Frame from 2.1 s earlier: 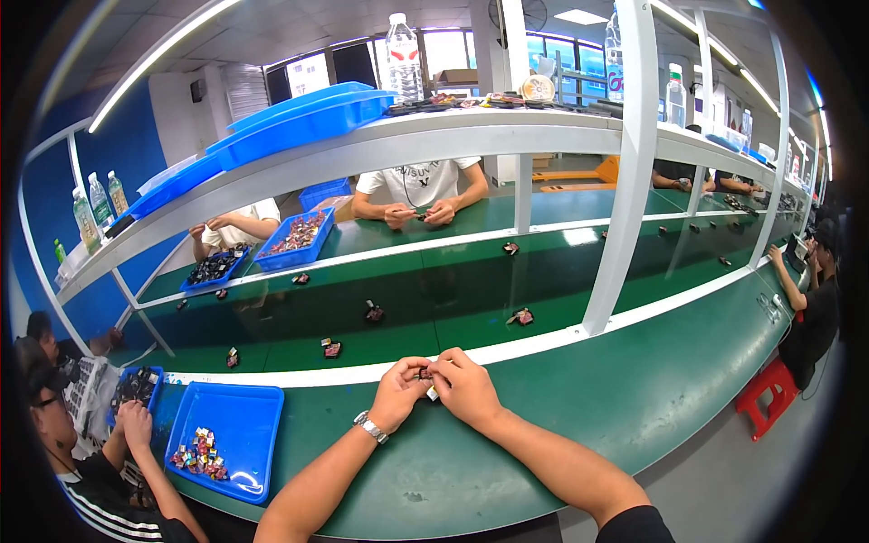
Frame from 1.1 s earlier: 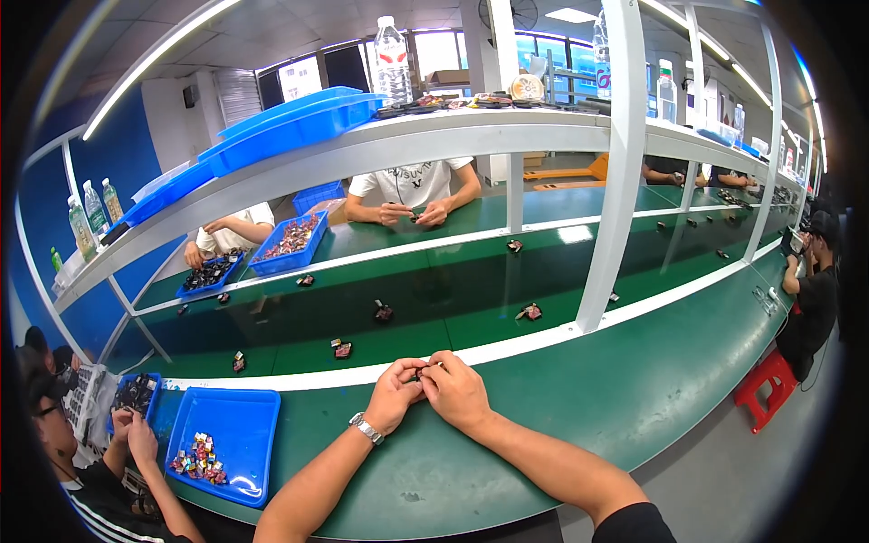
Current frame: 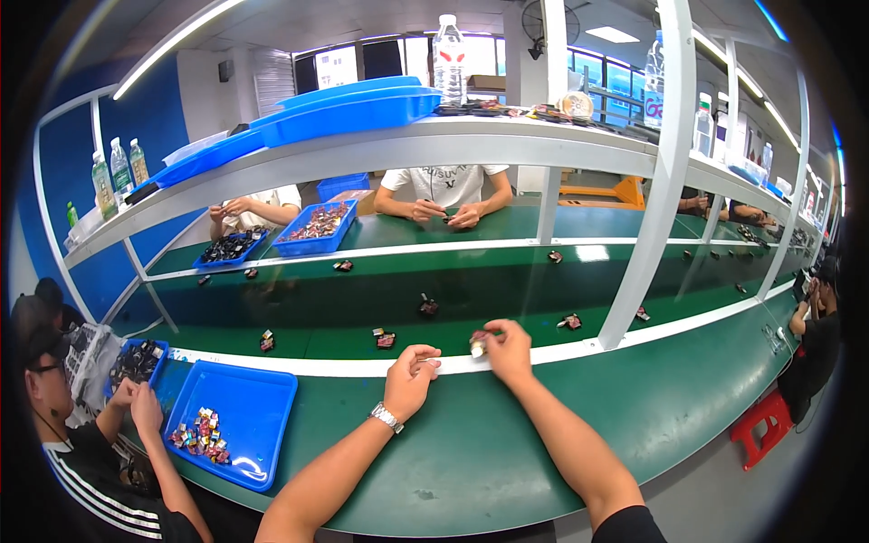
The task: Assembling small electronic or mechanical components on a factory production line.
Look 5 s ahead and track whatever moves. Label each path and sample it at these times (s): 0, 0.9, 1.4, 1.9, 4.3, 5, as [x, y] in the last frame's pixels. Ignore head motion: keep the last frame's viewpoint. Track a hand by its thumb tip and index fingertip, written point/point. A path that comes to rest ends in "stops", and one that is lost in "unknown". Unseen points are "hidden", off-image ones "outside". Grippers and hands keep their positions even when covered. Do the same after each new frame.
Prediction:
small black and red electronic module: [479, 343] [592, 313] stops
small black and red electronic module: [428, 307] [423, 305] [429, 400] [444, 387] [469, 372] [460, 375]
left hand: [430, 362]/[432, 354] [421, 358]/[423, 355] [439, 372]/[455, 376] [443, 376]/[453, 366] stops
right hand: [485, 336]/[485, 329] [440, 322]/[455, 292] [459, 398]/[451, 351] [458, 389]/[457, 381] [450, 387]/[446, 377] [455, 382]/[452, 372]

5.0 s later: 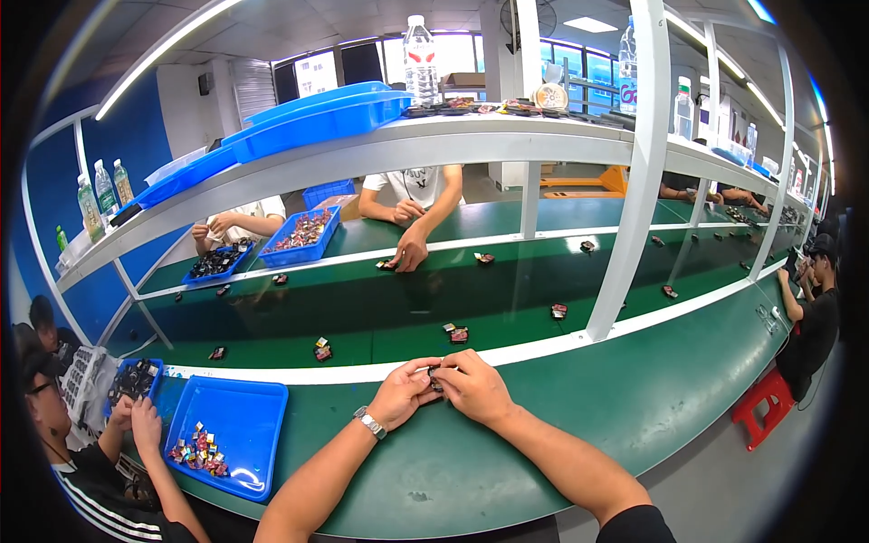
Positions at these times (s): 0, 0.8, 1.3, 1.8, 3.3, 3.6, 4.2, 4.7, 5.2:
small black and red electronic module: [436, 379] [434, 379] [437, 379] [438, 378] [442, 382] [451, 375] [452, 371] [452, 375] [487, 335]
right hand: [444, 382]/[440, 373] [443, 383]/[442, 377] [443, 383]/[443, 376] [442, 381]/[442, 376] [441, 373]/[443, 366] [445, 375]/[445, 368] [441, 380]/[441, 374] [441, 377]/[441, 363] [487, 330]/[490, 322]

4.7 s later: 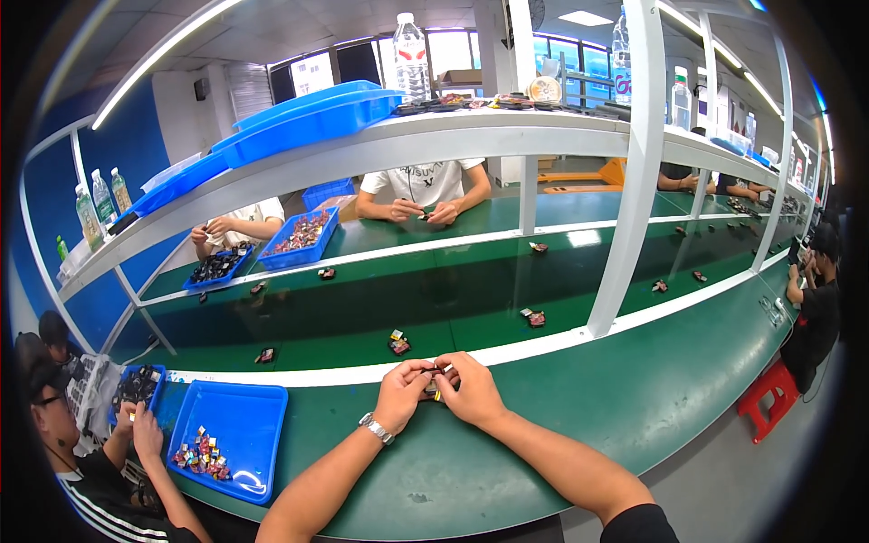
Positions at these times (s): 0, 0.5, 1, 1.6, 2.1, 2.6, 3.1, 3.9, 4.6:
small black and red electronic module: [437, 379] [477, 336] stops
small black and red electronic module: [535, 319] [535, 319] [541, 316] [348, 402] [384, 396] [389, 394] [392, 396] [390, 399] [404, 383]
left hand: [428, 374]/[433, 367] [428, 373]/[429, 359] [429, 372]/[433, 364] [412, 360]/[431, 369] [424, 377]/[435, 363] [426, 382]/[435, 366] [428, 388]/[436, 369] [428, 380]/[432, 376] [424, 375]/[428, 362]
right hand: [439, 377]/[439, 363] [485, 328]/[488, 320] [545, 319]/[564, 310] [444, 387]/[433, 341] [446, 388]/[435, 375] [443, 393]/[439, 386] [441, 395]/[440, 389] [439, 389]/[435, 382] [435, 383]/[433, 375]

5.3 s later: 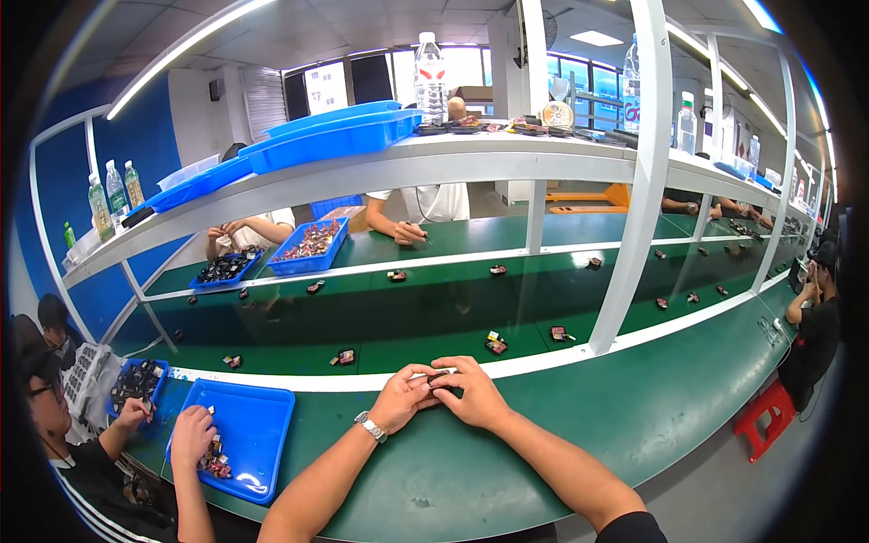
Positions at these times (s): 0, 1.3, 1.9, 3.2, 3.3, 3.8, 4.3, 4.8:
small black and red module with yellow battery: [496, 343] [496, 343] [496, 343] [496, 343] [496, 343] [496, 343] [496, 343] [559, 324]
right hand: [438, 392]/[433, 384] [444, 388]/[441, 379] [445, 385]/[444, 378] [443, 386]/[445, 381] [443, 386]/[446, 382] [441, 385]/[443, 384] [447, 376]/[453, 359] [554, 336]/[565, 318]

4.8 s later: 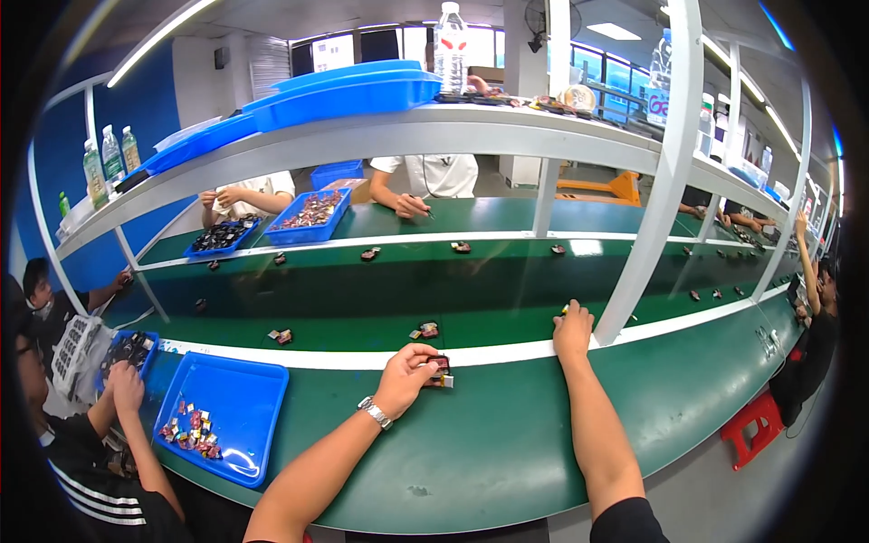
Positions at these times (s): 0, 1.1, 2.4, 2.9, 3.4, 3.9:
right hand: [553, 324]/[565, 306] [443, 366]/[442, 355] [442, 371]/[443, 364] [443, 372]/[445, 367] [444, 367]/[445, 354] [443, 365]/[446, 357]

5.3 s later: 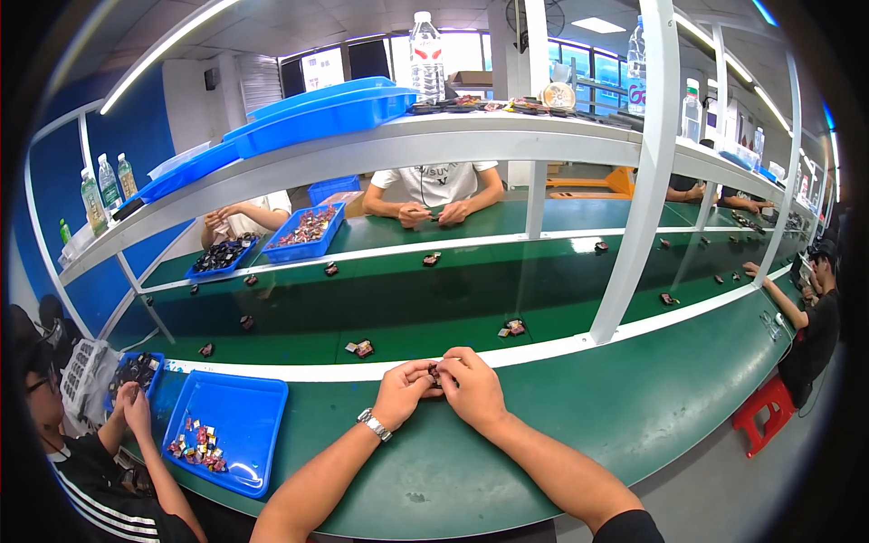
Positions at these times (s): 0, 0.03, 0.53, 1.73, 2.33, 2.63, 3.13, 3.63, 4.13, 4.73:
small black and red electronic module: [436, 373] [436, 373] [435, 372] [435, 375] [436, 374] [434, 370] [437, 369] [471, 332] [501, 325] [501, 325]
small black and red electronic module: [513, 327] [513, 327] [513, 327] [513, 327] [513, 327] [513, 327] [513, 327] [513, 327] [485, 347] [450, 369]
right hand: [444, 371]/[444, 362] [444, 372]/[444, 363] [440, 376]/[442, 372] [444, 370]/[444, 360] [442, 371]/[441, 361] [442, 375]/[440, 368] [441, 376]/[444, 371] [473, 338]/[476, 325] [567, 310]/[583, 302] [458, 383]/[446, 344]

